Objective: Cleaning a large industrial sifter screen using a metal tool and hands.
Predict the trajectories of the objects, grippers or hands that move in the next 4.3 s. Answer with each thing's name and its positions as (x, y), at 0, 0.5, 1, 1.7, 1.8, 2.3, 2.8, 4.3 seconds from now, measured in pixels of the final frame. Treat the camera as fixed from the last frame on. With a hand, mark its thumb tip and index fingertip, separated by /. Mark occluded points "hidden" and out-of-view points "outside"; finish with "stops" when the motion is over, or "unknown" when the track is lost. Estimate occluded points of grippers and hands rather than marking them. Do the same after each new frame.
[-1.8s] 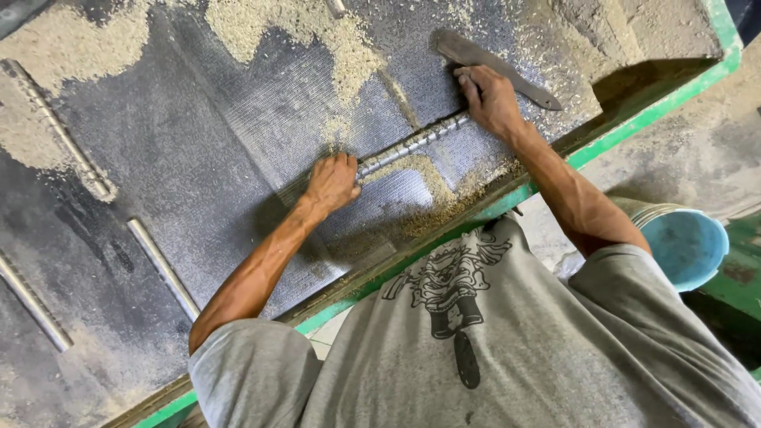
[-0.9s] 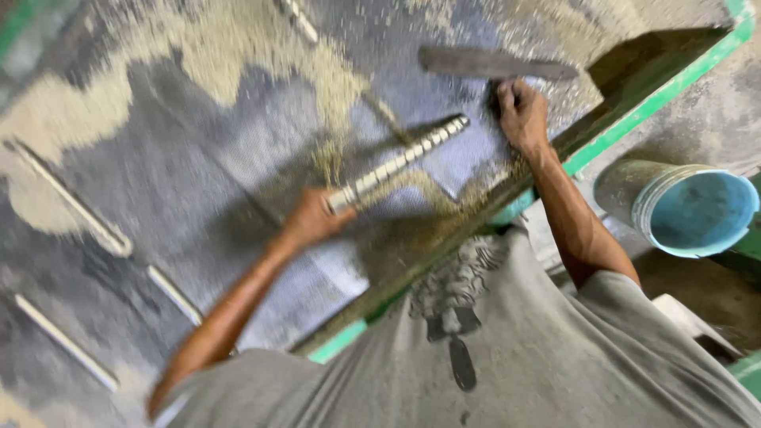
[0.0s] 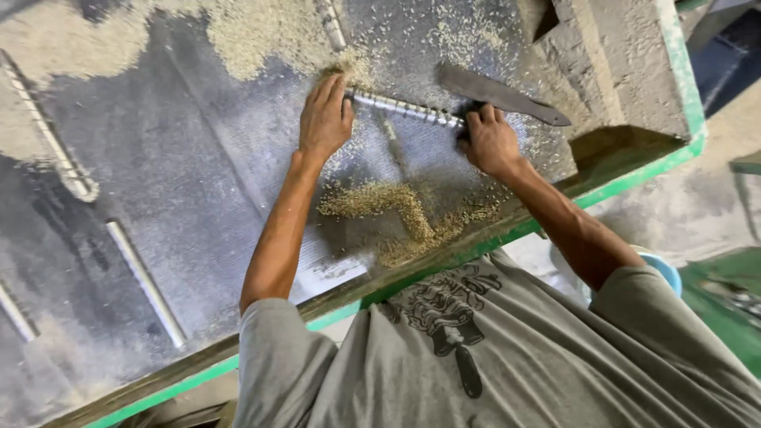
shiny metal rod with spiral markings: (404, 108) (414, 117) (413, 121) (416, 126) (418, 129) (429, 133) (442, 132) (308, 139)
left hand: (350, 101)/(341, 74) (358, 81)/(357, 92) (359, 121)/(357, 120) (356, 116)/(350, 118) (353, 102)/(342, 95) (355, 100)/(339, 75) (352, 102)/(342, 78) (245, 136)/(251, 108)
right hand: (459, 145)/(472, 119) (483, 144)/(484, 119) (478, 117)/(481, 100) (487, 114)/(474, 90) (488, 122)/(480, 92) (503, 118)/(496, 105) (520, 125)/(529, 106) (274, 116)/(306, 91)

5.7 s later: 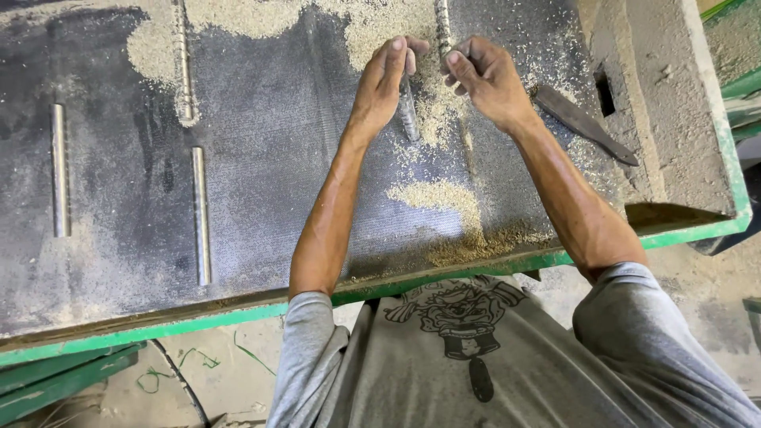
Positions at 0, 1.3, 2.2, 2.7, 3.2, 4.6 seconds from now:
shiny metal rod with spiral markings: (405, 95) (422, 99) (423, 89) (425, 102) (461, 91) (472, 157)
left hand: (400, 47)/(423, 50) (440, 85)/(432, 65) (449, 92)/(445, 84) (449, 106)/(442, 94) (491, 104)/(483, 98) (482, 196)/(489, 187)
right hand: (452, 58)/(452, 70) (410, 86)/(406, 79) (410, 51)/(403, 59) (405, 69)/(417, 82) (452, 21)/(451, 51) (483, 68)/(497, 100)

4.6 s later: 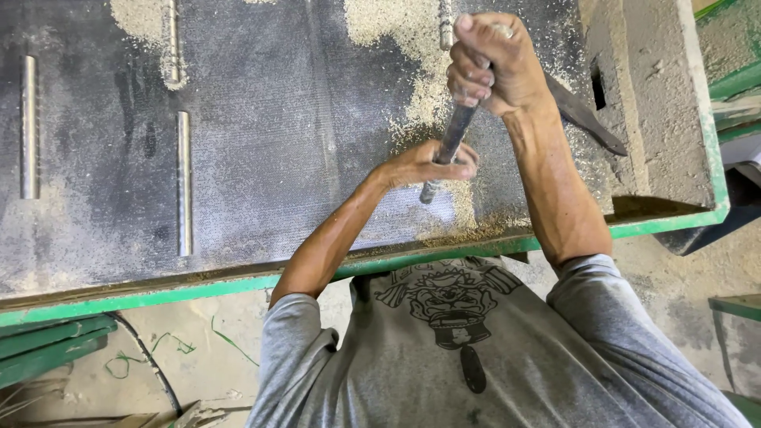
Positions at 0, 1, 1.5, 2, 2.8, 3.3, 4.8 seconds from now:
shiny metal rod with spiral markings: (455, 128) (463, 108) stops
left hand: (464, 171)/(473, 164) (483, 117)/(476, 133) (478, 141)/(465, 153) (462, 142)/(464, 153) (477, 135)/(474, 147) (478, 156)/(462, 167) (474, 169)/(461, 177)
right hand: (467, 31)/(480, 67) outside/(480, 16) outside/(483, 18) (463, 93)/(442, 106) (476, 57)/(456, 81) (471, 51)/(452, 75) (473, 42)/(459, 62)

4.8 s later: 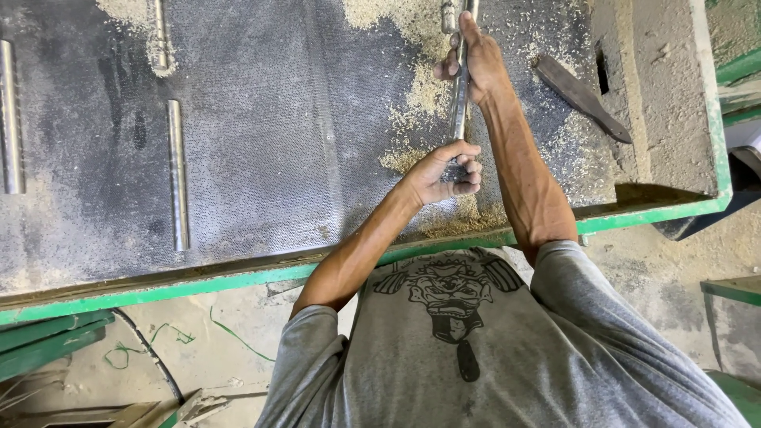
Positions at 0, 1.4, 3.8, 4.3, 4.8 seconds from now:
shiny metal rod with spiral markings: (461, 93) (504, 79) hidden (500, 55) (497, 62)
left hand: (475, 151)/(461, 160) (419, 110)/(427, 109) (435, 108)/(438, 101) (463, 111)/(473, 137) (473, 151)/(461, 101)
right hand: (473, 16)/(458, 39) outside/(518, 15) unknown

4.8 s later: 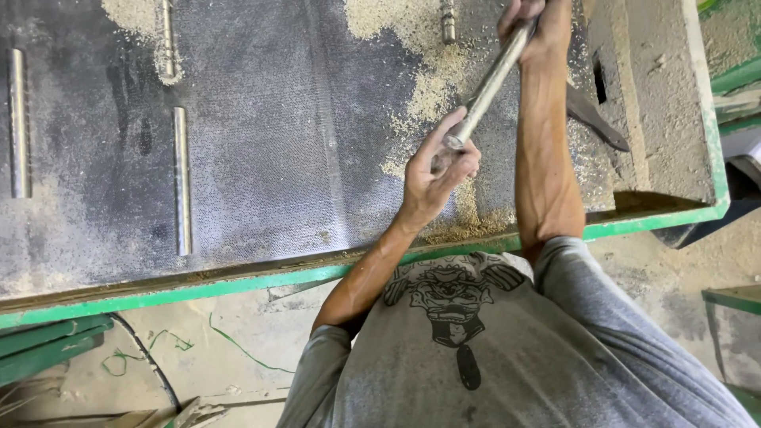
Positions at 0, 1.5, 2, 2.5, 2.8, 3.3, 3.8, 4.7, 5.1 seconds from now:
shiny metal rod with spiral markings: (492, 78) (468, 122) (436, 125) (352, 151) (338, 158) (294, 189) (249, 240) (247, 265) (225, 276)
flat dark scraper blade: (587, 114) (587, 114) (587, 114) (587, 114) (477, 124) (305, 206) (373, 211) (328, 235) (283, 258)
left hand: (469, 162)/(458, 115) (432, 180)/(435, 205) (449, 135)/(445, 138) (356, 153)/(370, 168) (350, 159)/(356, 154) (308, 175)/(305, 188) (258, 218)/(254, 237) (239, 244)/(260, 261) (219, 255)/(239, 267)

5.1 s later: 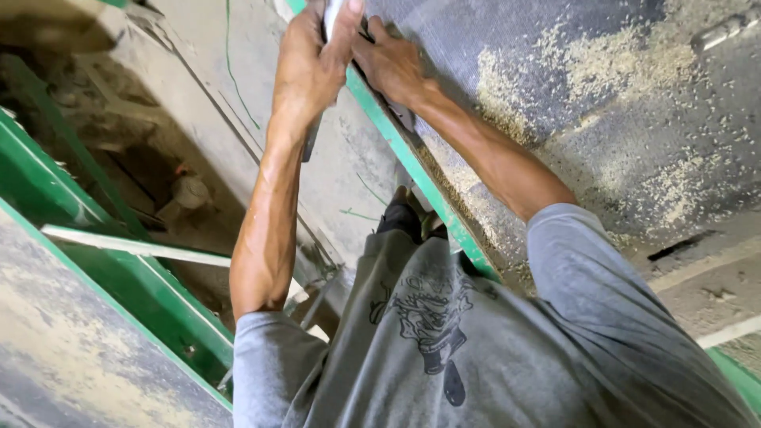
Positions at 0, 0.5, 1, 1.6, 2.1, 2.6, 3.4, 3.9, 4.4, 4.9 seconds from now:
shiny metal rod with spiral markings: (329, 26) (328, 27) (336, 36) (347, 53) (367, 60) (383, 72) (378, 77) (379, 81) (380, 77) (376, 59)
flat dark scraper blade: (383, 81) (387, 73) (428, 141) (437, 132) (538, 246) (518, 234) (532, 266) (531, 171) (579, 149) (616, 64)
left hand: (352, 5)/(349, 37) outside/(347, 36) (358, 4)/(356, 41) (371, 22)/(370, 44) (394, 36)/(390, 51) (409, 56)/(398, 81) (403, 56)/(393, 85) (400, 62)/(396, 85) (402, 60)/(392, 88) (393, 48)/(387, 80)
right hand: (365, 56)/(344, 41) (375, 84)/(359, 45) (438, 157)/(413, 114) (443, 145)/(435, 110) (526, 235)/(537, 184) (495, 227)/(492, 189) (517, 258)/(512, 226) (510, 164)/(518, 128) (563, 146)/(583, 112) (613, 82)/(614, 59)

